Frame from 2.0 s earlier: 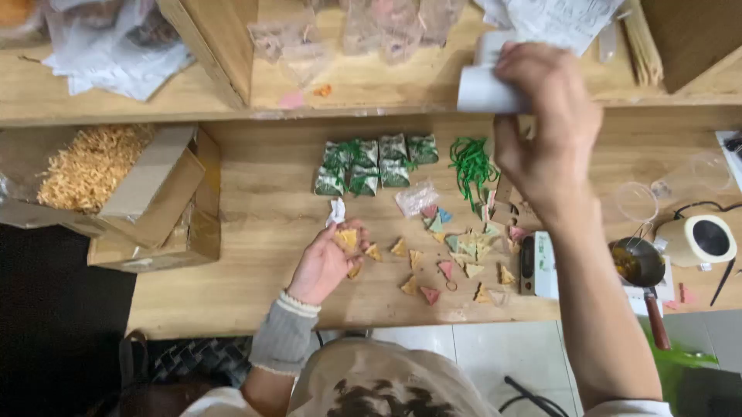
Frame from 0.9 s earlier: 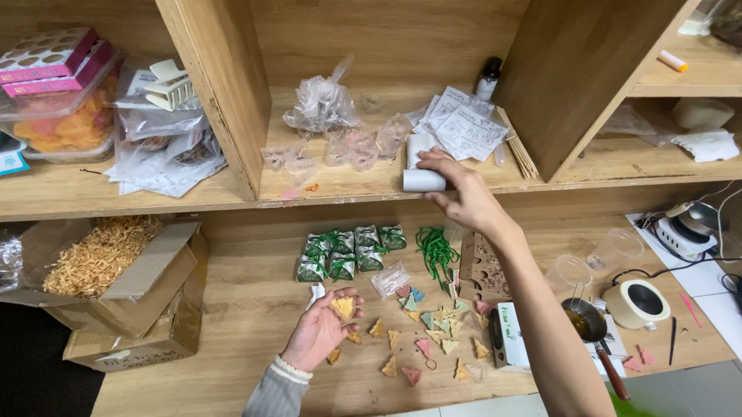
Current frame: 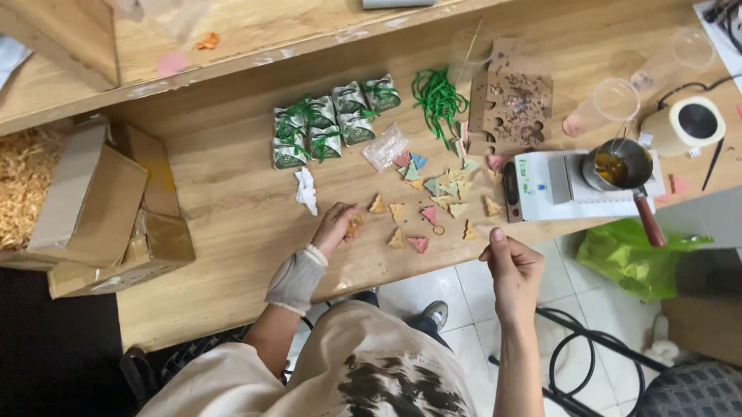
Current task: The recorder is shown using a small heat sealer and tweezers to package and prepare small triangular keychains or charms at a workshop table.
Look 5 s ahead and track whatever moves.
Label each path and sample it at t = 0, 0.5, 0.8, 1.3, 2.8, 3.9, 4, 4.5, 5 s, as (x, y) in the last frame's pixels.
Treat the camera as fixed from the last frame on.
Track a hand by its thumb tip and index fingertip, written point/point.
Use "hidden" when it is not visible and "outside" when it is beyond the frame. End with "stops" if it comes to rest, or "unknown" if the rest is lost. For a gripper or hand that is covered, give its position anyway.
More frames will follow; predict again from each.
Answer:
yellow triangular charm: (351, 226) (361, 207) (367, 195) (377, 175) stops
black tweezers: hidden hidden (650, 183) (650, 183) (625, 171) (724, 194) (732, 200) outside (672, 157)
left hand: (354, 208)/(357, 213) (369, 179)/(367, 170) (394, 174)/(390, 159) (659, 320)/(669, 256) (584, 154)/(587, 161) (737, 213)/(734, 203) outside outside/(741, 194) (558, 173)/(561, 173)
right hand: (498, 232)/(483, 261) (475, 266)/(467, 281) (489, 257)/(485, 257) (668, 268)/(666, 210) (633, 178)/(644, 190) outside outside outside (692, 158)/(692, 158)

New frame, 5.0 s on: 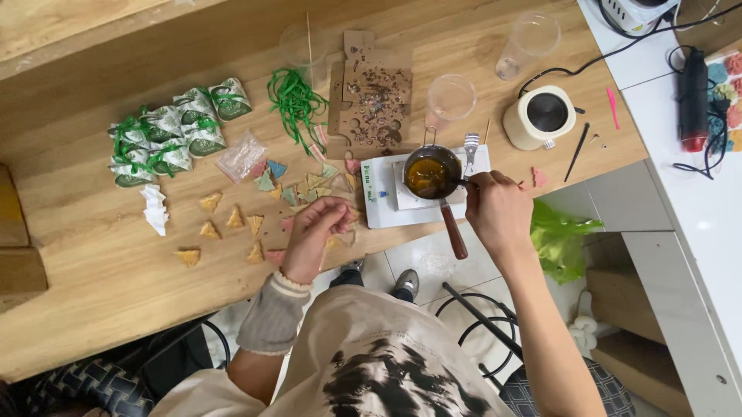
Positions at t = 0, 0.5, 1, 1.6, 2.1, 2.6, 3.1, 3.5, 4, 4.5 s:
black tweezers: (464, 183) (444, 180) (462, 179) (460, 181) (467, 190) (459, 184) (350, 130) (352, 136) (336, 126) (448, 184)
left hand: (339, 209)/(348, 207) (321, 171)/(329, 172) (328, 165)/(336, 168) (324, 165)/(334, 166) (307, 170)/(315, 173) (309, 166)/(316, 167) (275, 174)/(285, 175) (259, 176)/(270, 177) (277, 181)/(287, 184) (321, 171)/(330, 173)
right hand: (471, 188)/(473, 187) (456, 186)/(459, 183) (480, 195)/(482, 190) (480, 201)/(483, 196) (490, 205)/(494, 204) (484, 199)/(487, 194) (362, 136)/(364, 136) (355, 168)/(367, 152) (352, 137)/(352, 132) (466, 197)/(468, 189)

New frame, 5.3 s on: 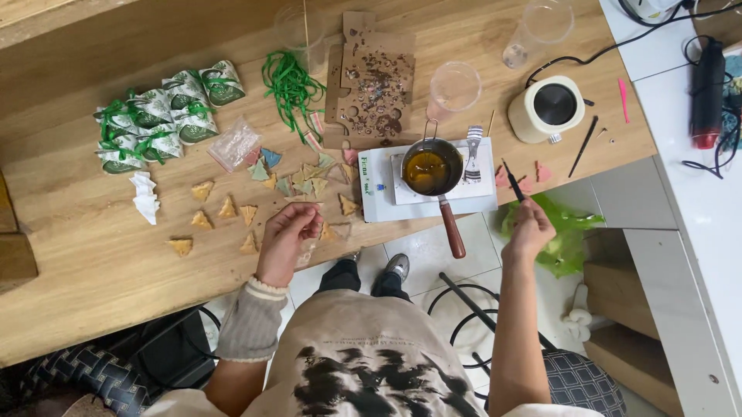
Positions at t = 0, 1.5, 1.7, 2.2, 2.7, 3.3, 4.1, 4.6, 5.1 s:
black tweezers: (515, 185) hidden hidden (475, 207) (475, 207) (475, 207) (475, 207) (488, 201) (489, 187)
metal spoon with wire handle: (429, 134) (423, 165) (425, 173) (466, 158) (461, 166) (446, 175) (442, 189) stops
clear triangular mold: (341, 231) hidden hidden (383, 170) (433, 172) (379, 175) (377, 202) (356, 207) (293, 199)
left hand: (308, 212)/(317, 209) (342, 243)/(331, 225) (336, 234)/(328, 215) (392, 182)/(387, 131) (438, 192)/(437, 126) (384, 193)/(377, 144) (380, 218)/(368, 180) (363, 223)/(346, 187) (307, 216)/(289, 179)
right hand: (526, 202)/(522, 198) (432, 163)/(439, 165) (448, 179)/(450, 177) (534, 172)/(512, 181) (516, 202)/(506, 205) (495, 176)/(480, 184) (540, 197)/(539, 197) (479, 195)/(485, 181) (497, 198)/(501, 193)

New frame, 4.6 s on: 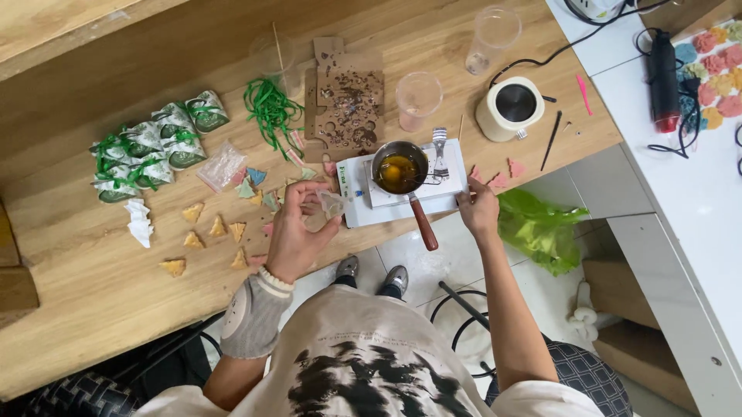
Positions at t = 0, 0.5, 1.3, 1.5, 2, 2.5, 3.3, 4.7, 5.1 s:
black tweezers: (468, 197) (469, 183) (330, 163) (329, 159) (327, 156) (313, 149) (274, 208) (270, 204) (300, 203)
clear triangular mold: (328, 204) (274, 201) (196, 185) (203, 182) (206, 184) (201, 185) (237, 186) (237, 181) (231, 178)
small wick with metal tab: hidden hidden hidden hidden hidden hidden (260, 192) (253, 192) (276, 194)
left hand: (339, 221)/(319, 187) (284, 219)/(266, 184) (211, 200)/(199, 161) (216, 201)/(205, 163) (213, 203)/(203, 165) (211, 203)/(201, 165) (238, 210)/(246, 144) (240, 209)/(237, 136) (237, 206)/(229, 131)
right hand: (460, 192)/(465, 178) (479, 195)/(482, 189) (331, 177)/(339, 173) (330, 177)/(344, 174) (326, 166)/(341, 170) (313, 164)/(325, 162) (329, 241)/(318, 226) (322, 241)/(317, 218) (358, 234)/(361, 214)

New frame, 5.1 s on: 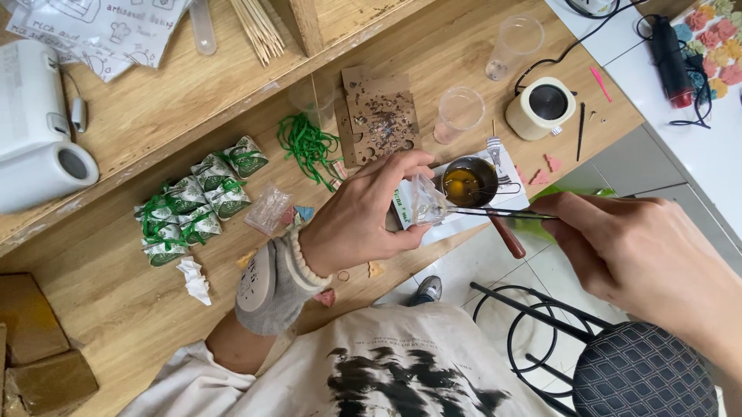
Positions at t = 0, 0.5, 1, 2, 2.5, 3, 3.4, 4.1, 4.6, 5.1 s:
black tweezers: (501, 213) (487, 215) (478, 215) (502, 217) (496, 222) (499, 214) (516, 209) (488, 226) (480, 227) (489, 224)
clear triangular mold: (427, 202) (430, 205) (430, 206) (436, 216) (438, 217) (438, 215) (440, 210) stops
small wick with metal tab: (442, 210) (438, 213) (430, 213) (431, 222) (431, 224) (432, 218) (448, 196) (439, 205) (434, 210) (436, 212)
left hand: (427, 228)/(428, 156) (428, 232)/(438, 161) (429, 232)/(438, 160) (431, 241)/(444, 164) (435, 244)/(445, 166) (433, 244)/(444, 165) (436, 240)/(441, 157) stops
right hand: (557, 233)/(552, 214) (559, 245)/(534, 207) (546, 241)/(511, 210) (536, 225)/(525, 218) (525, 235)/(521, 235) (533, 225)/(516, 209) (545, 222)/(544, 212) (537, 259)/(527, 228) (537, 262)/(529, 237) (545, 256)/(541, 233)

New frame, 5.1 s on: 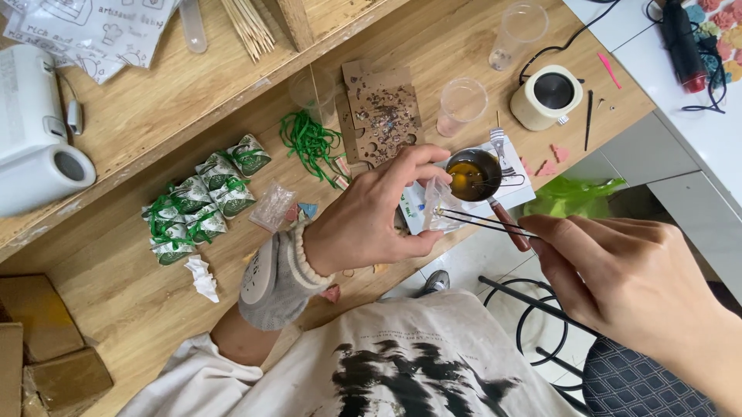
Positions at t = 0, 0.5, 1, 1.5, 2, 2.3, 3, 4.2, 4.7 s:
black tweezers: (492, 224) (502, 225) (496, 228) (497, 225) (498, 226) (526, 219) (570, 206) (670, 181) (637, 196)
clear triangular mold: (441, 207) (443, 213) (444, 218) (445, 214) (445, 213) (445, 205) (496, 204) (429, 201) (411, 186)
small wick with metal tab: (438, 212) (443, 217) (444, 223) (442, 219) (441, 219) (442, 208) (495, 204) hidden hidden
left hand: (438, 240)/(442, 151) (443, 246)/(447, 160) (443, 251)/(451, 168) (441, 245)/(450, 163) (440, 242)/(451, 162) (442, 232)/(448, 152) (490, 232)/(498, 150) (437, 218)/(415, 179) (409, 202)/(402, 168)
right hand: (550, 256)/(545, 233) (559, 252)/(546, 225) (546, 252)/(529, 220) (551, 248)/(540, 223) (550, 250)/(539, 219) (571, 242)/(560, 214) (609, 230)/(592, 202) (688, 200)/(666, 208) (657, 213)/(636, 222)

